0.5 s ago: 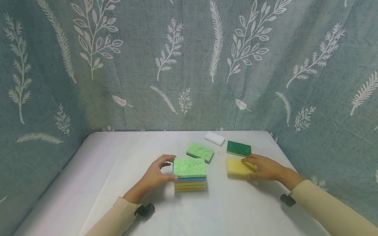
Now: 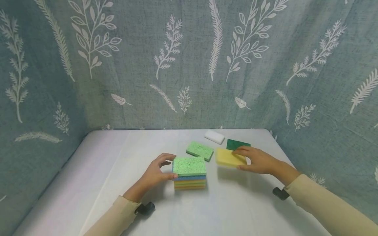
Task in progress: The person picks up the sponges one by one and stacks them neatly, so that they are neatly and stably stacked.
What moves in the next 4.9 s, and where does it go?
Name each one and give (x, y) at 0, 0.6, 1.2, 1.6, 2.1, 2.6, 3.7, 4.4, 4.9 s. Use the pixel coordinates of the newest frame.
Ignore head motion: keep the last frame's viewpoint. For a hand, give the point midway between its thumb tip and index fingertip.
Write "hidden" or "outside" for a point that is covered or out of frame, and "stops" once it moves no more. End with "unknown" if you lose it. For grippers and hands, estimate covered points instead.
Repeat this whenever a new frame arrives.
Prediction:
yellow sponge: (231, 158) (218, 154) (205, 158) (200, 160) (193, 162) (189, 163) stops
right hand: (229, 160) (217, 155) (205, 159) (199, 161) (192, 163) (189, 163) (192, 161) (192, 161) (200, 154)

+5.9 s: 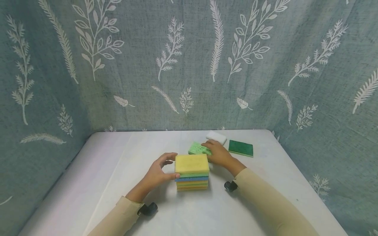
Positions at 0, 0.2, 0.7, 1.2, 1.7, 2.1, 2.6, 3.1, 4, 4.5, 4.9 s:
light green textured sponge: (200, 150) (200, 150) (198, 149) (199, 149) (201, 147) (202, 145) (202, 142) (202, 142) (195, 154) (192, 157) (192, 159)
right hand: (196, 149) (196, 151) (195, 153) (195, 152) (198, 149) (199, 147) (199, 145) (199, 144) (191, 156) (189, 160) (189, 161)

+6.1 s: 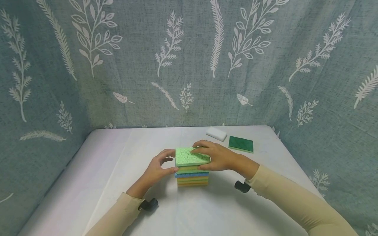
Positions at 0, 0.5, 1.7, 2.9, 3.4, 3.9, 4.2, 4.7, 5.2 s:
dark green scouring sponge: (241, 144) (241, 144) (236, 142) (236, 143) (235, 142) (232, 139) (229, 138) (220, 140) (212, 138)
right hand: (189, 160) (193, 156) (226, 141) (232, 144) (231, 143) (227, 140) (223, 139) (215, 141) (207, 139)

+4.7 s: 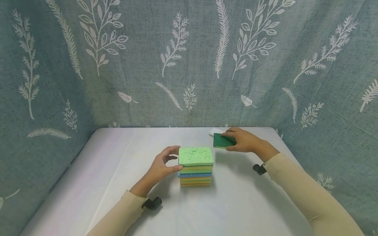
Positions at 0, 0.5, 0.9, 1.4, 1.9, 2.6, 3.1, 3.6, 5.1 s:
dark green scouring sponge: (224, 141) (217, 138) (211, 139) (204, 144) (195, 151) stops
right hand: (218, 142) (211, 140) (205, 141) (198, 145) (190, 151) (189, 155) (191, 156) (194, 156) (205, 133)

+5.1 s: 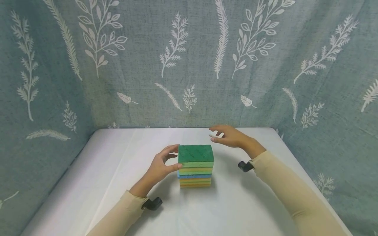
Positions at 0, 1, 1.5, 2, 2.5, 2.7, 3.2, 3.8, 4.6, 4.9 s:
white sponge: (216, 135) (217, 134) (217, 134) (217, 134) (217, 133) (217, 132) (214, 131) (211, 133) (204, 141) (201, 145)
right hand: (204, 134) (215, 134) (217, 138) (217, 137) (216, 135) (216, 135) (213, 134) (212, 136) (207, 144) (203, 148)

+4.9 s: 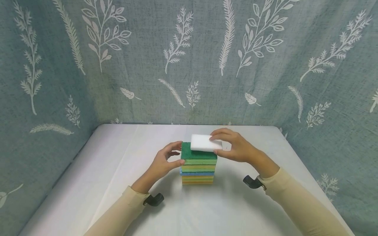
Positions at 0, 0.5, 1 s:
white sponge: (206, 143) (203, 148) (203, 150)

